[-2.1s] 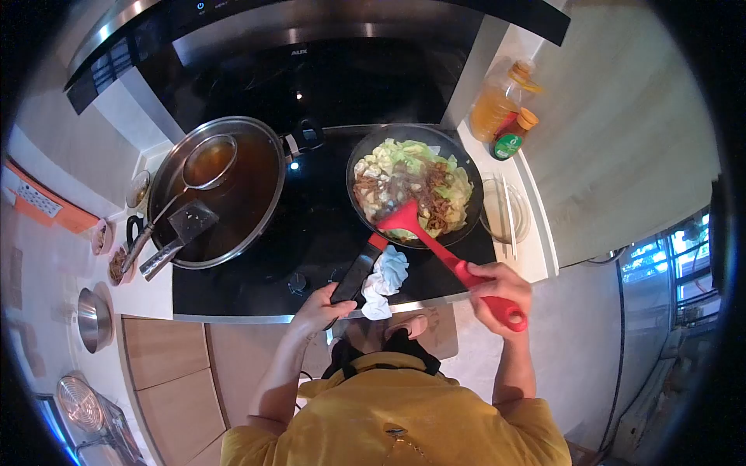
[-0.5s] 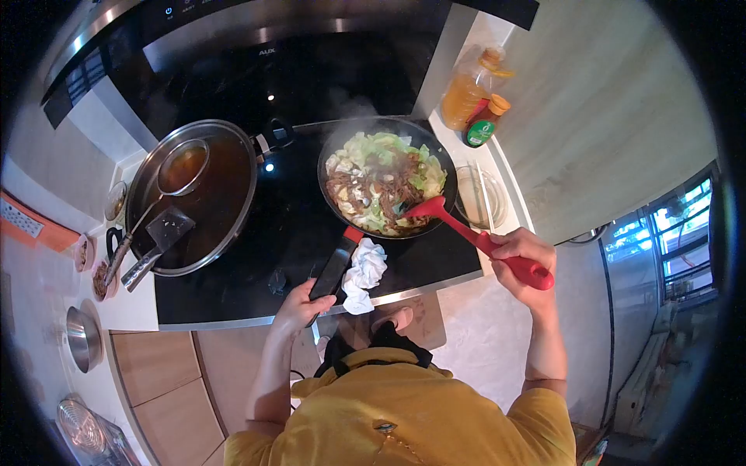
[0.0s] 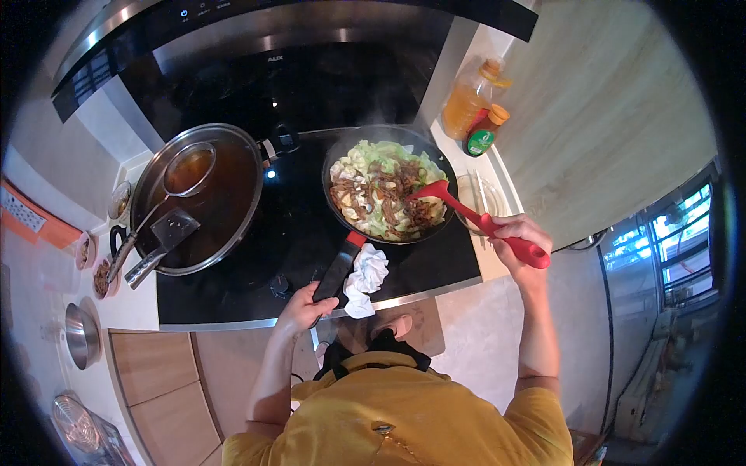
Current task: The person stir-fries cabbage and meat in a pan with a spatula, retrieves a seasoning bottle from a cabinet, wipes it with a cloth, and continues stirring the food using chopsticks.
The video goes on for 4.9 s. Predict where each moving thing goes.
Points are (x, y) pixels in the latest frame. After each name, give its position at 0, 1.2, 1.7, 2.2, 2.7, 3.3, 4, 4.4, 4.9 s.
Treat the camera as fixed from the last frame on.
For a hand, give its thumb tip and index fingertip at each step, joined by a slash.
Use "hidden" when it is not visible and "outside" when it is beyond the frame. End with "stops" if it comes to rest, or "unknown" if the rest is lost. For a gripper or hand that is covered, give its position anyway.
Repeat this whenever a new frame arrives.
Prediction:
red spatula: (478, 219) (451, 230) (438, 221) (424, 217) (406, 204) (415, 207) (447, 199) (441, 202) (421, 203)
right hand: (496, 242)/(498, 236) (454, 254)/(458, 248) (442, 252)/(446, 246) (435, 251)/(440, 244) (413, 230)/(417, 223) (421, 237)/(425, 232) (455, 222)/(460, 215) (446, 229)/(453, 222) (432, 232)/(435, 226)

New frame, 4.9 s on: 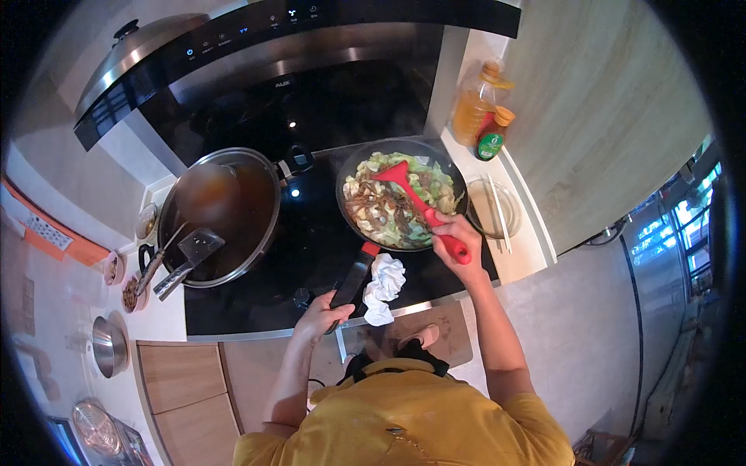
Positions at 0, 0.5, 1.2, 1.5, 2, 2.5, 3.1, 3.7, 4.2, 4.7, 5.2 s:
red spatula: (425, 210) (457, 223) (457, 242) (456, 243) (460, 256) (464, 272) (478, 247) (449, 210) (445, 190) (454, 202) (453, 202)
left hand: (355, 308)/(351, 305) (354, 307)/(350, 306) (317, 286)/(343, 288) (390, 300)/(387, 287) (395, 281)/(386, 279) (386, 292)/(382, 288) (388, 291)/(387, 281) (389, 290)/(381, 282) stops
right hand: (438, 237)/(439, 230) (467, 252)/(471, 246) (464, 269)/(470, 263) (464, 269)/(469, 263) (472, 287)/(477, 279) (483, 302)/(488, 294) (504, 272)/(505, 262) (468, 229)/(471, 220) (459, 206)/(462, 200) (468, 222)/(472, 215) (464, 223)/(468, 215)

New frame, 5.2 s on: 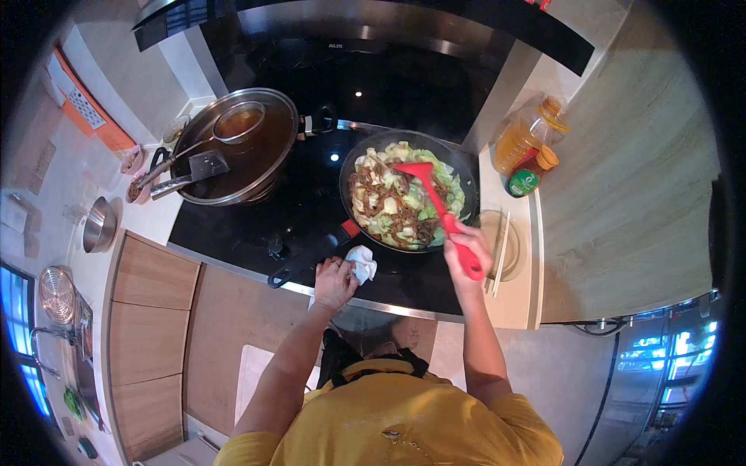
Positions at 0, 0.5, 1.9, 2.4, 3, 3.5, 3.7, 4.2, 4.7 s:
red spatula: (444, 216) (470, 236) (490, 247) (506, 218) (490, 235) (511, 249) (499, 254) (488, 273) (493, 278)
right hand: (447, 241)/(454, 235) (476, 266)/(481, 261) (514, 274)/(516, 265) (531, 227)/(530, 219) (515, 256)/(517, 246) (537, 272)/(539, 261) (522, 276)/(526, 265) (507, 298)/(514, 291) (512, 304)/(518, 297)

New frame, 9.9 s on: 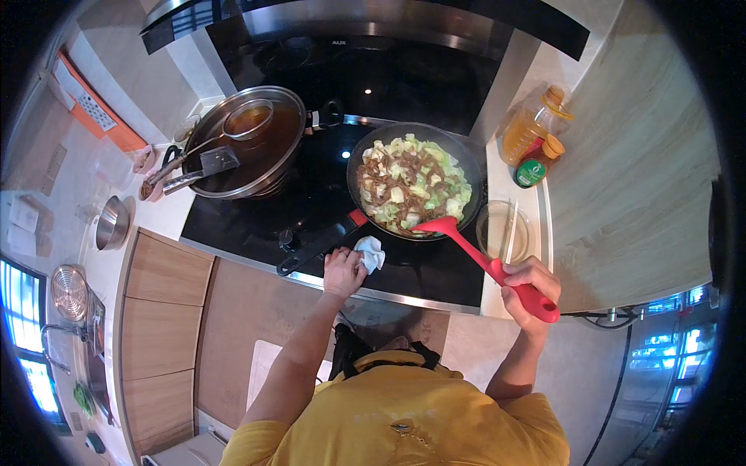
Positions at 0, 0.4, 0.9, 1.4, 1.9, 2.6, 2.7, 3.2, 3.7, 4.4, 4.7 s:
red spatula: (486, 263) (487, 264) (486, 262) (486, 261) (485, 262) (486, 262) (486, 263) (484, 263) (482, 265) (441, 281) (427, 287)
right hand: (505, 291)/(512, 282) (506, 291)/(513, 282) (505, 289)/(512, 282) (504, 289)/(510, 281) (504, 289)/(510, 282) (505, 289)/(510, 282) (505, 289)/(511, 282) (503, 290)/(510, 283) (499, 294)/(502, 284) (448, 319)/(452, 310) (425, 327)/(432, 317)

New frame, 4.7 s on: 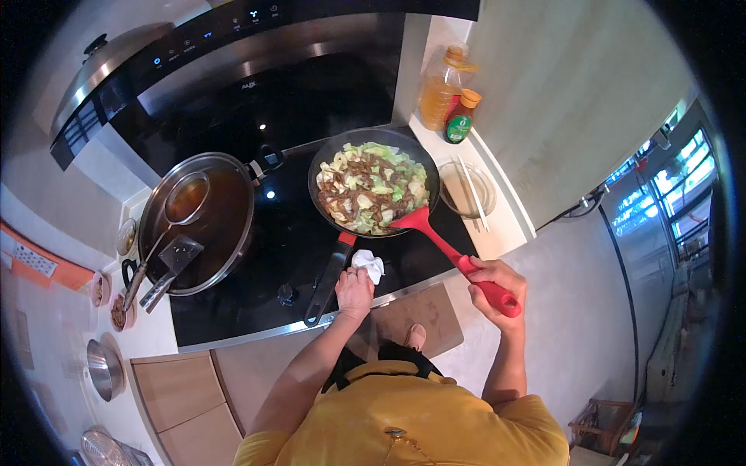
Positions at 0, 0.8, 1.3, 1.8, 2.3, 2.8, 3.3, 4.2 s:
red spatula: (456, 257) (466, 212) (463, 207) (458, 210) (453, 211) (446, 210) (430, 200) (419, 232)
left hand: (370, 280)/(364, 271) (367, 279)/(362, 271) (370, 280)/(364, 271) (367, 279)/(362, 272) (368, 281)/(363, 272) (367, 278)/(362, 271) (322, 318)/(302, 301) (312, 292)/(299, 284)
right hand: (473, 288)/(475, 277) (481, 237)/(485, 231) (477, 228)/(481, 222) (473, 232)/(476, 226) (467, 233)/(471, 225) (458, 234)/(462, 226) (437, 222)/(442, 214) (443, 258)/(443, 246)

